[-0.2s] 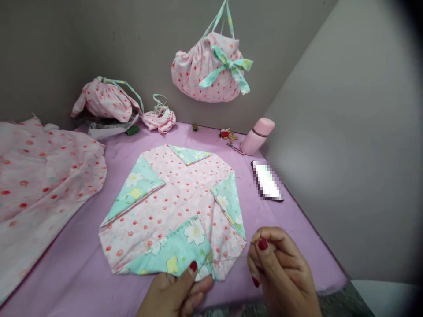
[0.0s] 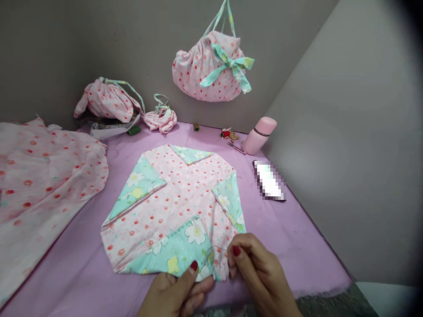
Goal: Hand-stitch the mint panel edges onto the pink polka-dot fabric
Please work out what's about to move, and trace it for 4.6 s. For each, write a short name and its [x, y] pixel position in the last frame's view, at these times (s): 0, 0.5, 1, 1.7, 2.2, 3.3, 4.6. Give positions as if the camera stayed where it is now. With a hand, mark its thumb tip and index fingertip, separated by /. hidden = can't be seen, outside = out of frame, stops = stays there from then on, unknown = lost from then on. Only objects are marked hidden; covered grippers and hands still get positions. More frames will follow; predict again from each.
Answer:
sewing needle with thread: [231, 247] [207, 266] [204, 265] [203, 266] [202, 265] [204, 258] hidden
right hand: [235, 247]/[230, 262] [218, 274]/[206, 283] [214, 270]/[203, 278] [212, 272]/[215, 294] [209, 272]/[212, 288] [213, 262]/[207, 266] [207, 257]/[201, 264]

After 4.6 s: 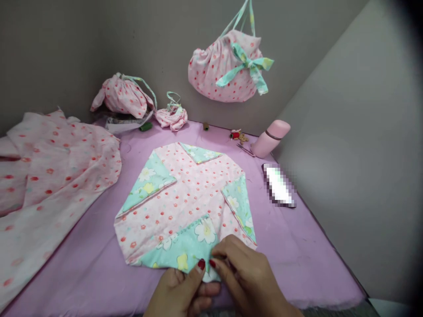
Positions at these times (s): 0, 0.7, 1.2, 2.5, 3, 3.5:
sewing needle with thread: hidden [217, 243] [248, 232] [207, 261] stops
right hand: [218, 257]/[212, 263] [217, 243]/[214, 258] [250, 232]/[244, 239] [218, 264]/[213, 281] [217, 265]/[215, 276] [216, 263]/[210, 274]

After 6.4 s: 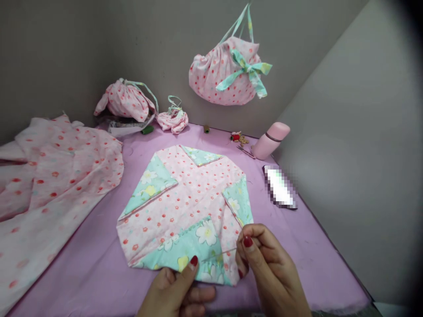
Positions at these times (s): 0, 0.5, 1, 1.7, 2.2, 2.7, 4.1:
sewing needle with thread: [243, 235] [212, 258] [206, 264] [205, 264] [205, 265] [204, 266] hidden
left hand: [209, 260]/[196, 273] [202, 258]/[196, 266] [204, 260]/[199, 266] [203, 257]/[198, 262] [203, 260]/[202, 261] [204, 259]/[204, 262] [203, 259]/[206, 281]
right hand: [245, 234]/[241, 245] [217, 260]/[213, 272] [215, 265]/[208, 273] [214, 267]/[205, 276] [213, 267]/[212, 284] [213, 266]/[207, 277] [197, 272]/[193, 277]

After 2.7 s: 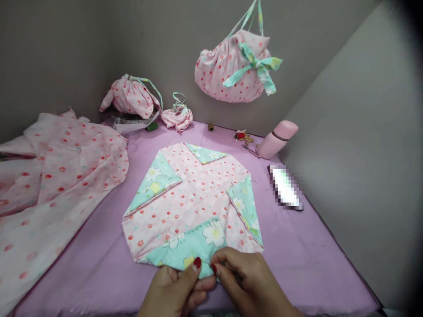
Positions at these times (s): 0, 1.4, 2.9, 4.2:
left hand: [209, 258]/[209, 260] [209, 258]/[211, 279] [198, 255]/[203, 259] [202, 258]/[202, 262]
right hand: [218, 265]/[212, 276] [202, 270]/[198, 276] [215, 266]/[203, 278] [211, 264]/[203, 275]

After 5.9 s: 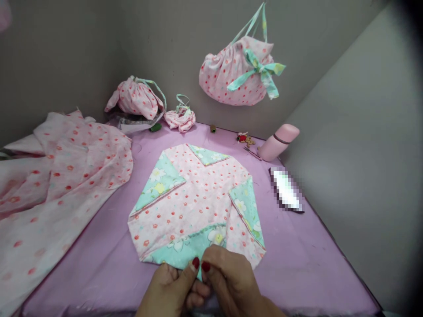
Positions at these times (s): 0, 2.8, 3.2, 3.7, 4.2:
sewing needle with thread: [202, 262] [221, 248] [224, 255] [214, 259] [206, 264]
left hand: [208, 258]/[207, 284] [189, 252]/[192, 244] [186, 246]/[193, 258] [198, 255]/[198, 270] [196, 253]/[199, 261]
right hand: [201, 262]/[197, 281] [225, 248]/[222, 262] [229, 257]/[225, 273] [225, 261]/[215, 270] [216, 267]/[208, 276]

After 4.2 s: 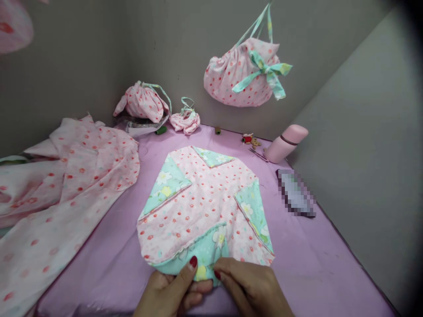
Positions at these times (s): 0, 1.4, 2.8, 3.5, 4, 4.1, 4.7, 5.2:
sewing needle with thread: [212, 269] [207, 268] hidden [226, 250] [209, 262] [210, 262] [204, 269] [204, 268]
left hand: [202, 257]/[205, 266] [205, 259]/[206, 260] [205, 262]/[205, 288] [204, 261]/[203, 270] [193, 248]/[191, 253] [193, 249]/[191, 254] [196, 254]/[197, 258] [197, 253]/[199, 258]
right hand: [223, 273]/[214, 281] [217, 270]/[208, 277] [208, 273]/[201, 280] [226, 246]/[223, 257] [218, 265]/[208, 271] [220, 266]/[209, 275] [214, 275]/[204, 284] [215, 275]/[206, 281]

